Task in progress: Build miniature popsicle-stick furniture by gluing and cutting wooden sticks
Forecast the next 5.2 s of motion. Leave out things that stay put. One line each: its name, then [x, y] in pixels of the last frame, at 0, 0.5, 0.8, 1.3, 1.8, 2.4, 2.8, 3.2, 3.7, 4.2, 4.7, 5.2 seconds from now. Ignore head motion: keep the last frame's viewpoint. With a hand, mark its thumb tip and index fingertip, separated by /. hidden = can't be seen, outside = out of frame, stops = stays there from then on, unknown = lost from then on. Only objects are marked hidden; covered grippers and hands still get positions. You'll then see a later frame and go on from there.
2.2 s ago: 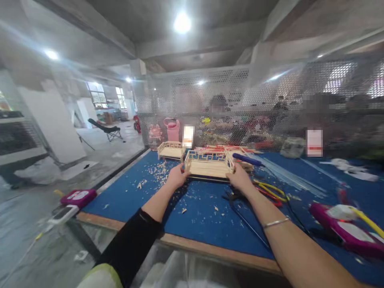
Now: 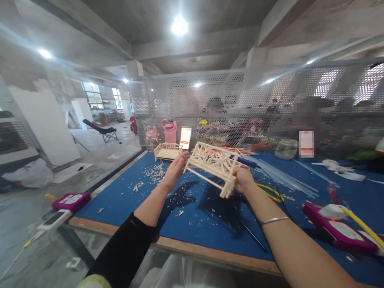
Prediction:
large wooden lattice bench model: [213, 166] [208, 161] [208, 156] [207, 158] [206, 156] [208, 152] [193, 159] [206, 165] [205, 167] [204, 164] [197, 165] [198, 166]
short wooden stick piece: hidden hidden [172, 177] [179, 164] [178, 163] [174, 170] [172, 174] [169, 178] stops
left hand: [186, 158]/[189, 153] [185, 177]/[183, 172] [172, 174]/[171, 173] [181, 163]/[185, 167] [177, 159]/[178, 172] [192, 165]/[189, 161] [181, 155]/[187, 153] [197, 161]/[194, 160] [199, 166]/[197, 164] [199, 164]/[198, 163] [196, 171]/[196, 169] [159, 151]/[159, 153]
right hand: [229, 173]/[226, 167] [229, 171]/[227, 166] [227, 169]/[228, 164] [227, 169]/[227, 163] [226, 169]/[227, 162] [225, 165]/[229, 161] [228, 158]/[225, 158] [215, 164]/[215, 166] [217, 166]/[211, 161] [223, 162]/[217, 158] [216, 164]/[215, 170] [210, 173]/[218, 165]

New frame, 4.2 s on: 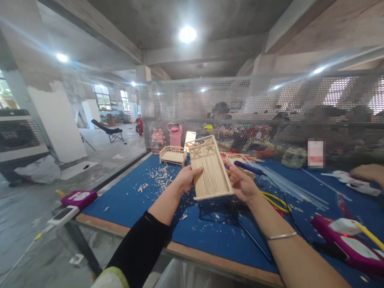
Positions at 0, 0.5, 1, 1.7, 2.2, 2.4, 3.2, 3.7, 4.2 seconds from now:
large wooden lattice bench model: [210, 168] [202, 169] [203, 171] [203, 166] [198, 166] [199, 174] [213, 185] [192, 184] [194, 186]
small wooden bench model: [173, 155] [173, 155] [173, 153] [169, 143] [166, 137] [170, 146] [183, 156] [181, 153] [181, 153]
left hand: [204, 168]/[204, 167] [201, 175]/[201, 173] [165, 153]/[165, 155] unknown
right hand: [229, 167]/[223, 163] [221, 169]/[221, 175] [215, 177]/[223, 170] [218, 178]/[214, 182] [217, 173]/[214, 174] [221, 184]/[217, 180] [240, 195]/[235, 193] [218, 179]/[220, 190] [205, 162]/[207, 159]

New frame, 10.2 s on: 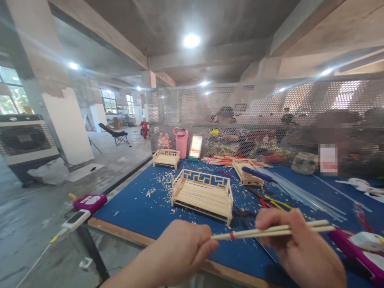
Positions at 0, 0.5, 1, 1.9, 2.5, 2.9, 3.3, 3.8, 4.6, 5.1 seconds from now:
wooden chopstick: [270, 231] [248, 166] [231, 174] [228, 173] [216, 173] [221, 175] [222, 175] [218, 174] [216, 175] [225, 170]
wooden chopstick: [271, 234] [248, 169] [231, 176] [230, 176] hidden hidden hidden hidden hidden hidden
red chopstick wrapper: [224, 237] hidden hidden [82, 167] hidden hidden hidden hidden hidden hidden
left hand: [214, 244]/[202, 258] [176, 165]/[178, 159] [175, 162]/[177, 165] [158, 157]/[158, 154] [196, 168]/[197, 171] [196, 171]/[196, 175] [195, 170]/[196, 172] [195, 171]/[197, 173] [193, 171]/[196, 173] [212, 165]/[215, 161]
right hand: [293, 206]/[264, 230] [240, 162]/[243, 166] [249, 173]/[247, 172] [246, 171]/[248, 171] [232, 169]/[233, 172] [247, 164]/[247, 168] [243, 178]/[243, 178] [241, 175]/[236, 178] [235, 179]/[232, 179] [240, 172]/[235, 173]

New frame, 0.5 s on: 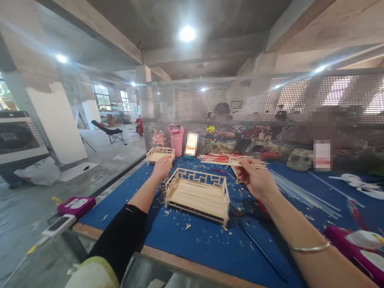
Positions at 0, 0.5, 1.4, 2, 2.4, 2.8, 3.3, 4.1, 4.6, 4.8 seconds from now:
wooden chopstick: [245, 165] [227, 173] [224, 172] [212, 172] [217, 174] [218, 173] [214, 173] [212, 174] [221, 169] [233, 172]
wooden chopstick: [245, 167] [227, 175] [226, 174] hidden hidden hidden hidden hidden hidden hidden
left hand: [170, 163]/[173, 157] [169, 160]/[172, 164] [151, 156]/[151, 152] [191, 167]/[192, 170] [191, 170]/[191, 174] [190, 169]/[191, 171] [190, 170]/[192, 172] [188, 170]/[191, 172] [207, 164]/[211, 160] [229, 177]/[232, 180]
right hand: [237, 160]/[240, 164] [245, 172]/[244, 170] [243, 169]/[244, 170] [228, 168]/[229, 170] [244, 162]/[244, 166] [239, 177]/[239, 176] [238, 173]/[232, 176] [231, 178]/[228, 178] [237, 171]/[231, 171] [244, 173]/[238, 170]

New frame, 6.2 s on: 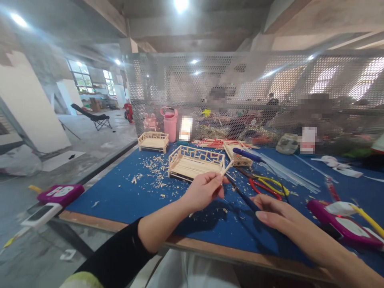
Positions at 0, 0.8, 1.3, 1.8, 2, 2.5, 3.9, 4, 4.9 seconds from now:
wooden chopstick: [224, 174] [235, 188] [233, 190] [230, 194] [231, 196] [211, 186] [224, 187] [226, 189] [237, 195]
long dark-handled pincers: [252, 205] [255, 209] [253, 208] [260, 216] [265, 225] [257, 207] [253, 225] stops
red-handled scissors: [263, 187] [263, 187] [263, 187] [263, 187] [263, 187] [263, 187] [260, 197] [256, 201] [241, 199]
left hand: [225, 176]/[228, 185] [235, 194]/[236, 208] [234, 194]/[239, 207] [228, 197]/[224, 203] [220, 198]/[222, 200] [205, 180]/[208, 178] [235, 171]/[226, 172] [236, 174]/[228, 173] [245, 187]/[240, 183]
right hand: [253, 211]/[261, 218] [253, 219]/[237, 202] [248, 212]/[238, 207] [252, 222]/[264, 230] [255, 229]/[256, 235] [250, 203]/[255, 198] [259, 201]/[252, 175] [247, 199]/[243, 181] [232, 197]/[233, 180]

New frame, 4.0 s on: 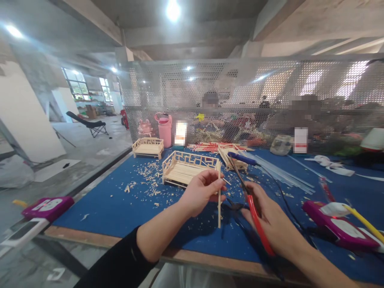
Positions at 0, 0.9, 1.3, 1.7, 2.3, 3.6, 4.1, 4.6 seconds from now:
large wooden lattice bench model: [189, 170] [189, 170] [189, 170] [189, 170] [189, 170] [192, 174] [196, 185] [196, 185]
wooden chopstick: [220, 195] [231, 202] [231, 203] [232, 207] [227, 184] [247, 175] [213, 145] [190, 160]
red-handled scissors: [252, 206] [237, 205] [238, 205] [241, 207] [256, 204] [247, 198] stops
left hand: [229, 180]/[222, 179] [238, 193]/[234, 189] [237, 191]/[234, 191] [239, 195]/[234, 192] [227, 187]/[233, 185] [172, 171]/[171, 167] [152, 158]/[153, 157] [180, 152]/[182, 155]
right hand: [242, 205]/[237, 186] [226, 204]/[228, 186] [229, 201]/[229, 184] [228, 199]/[229, 185] [251, 197]/[255, 194] [261, 200]/[264, 200] [223, 156]/[222, 162] [204, 163]/[200, 169]

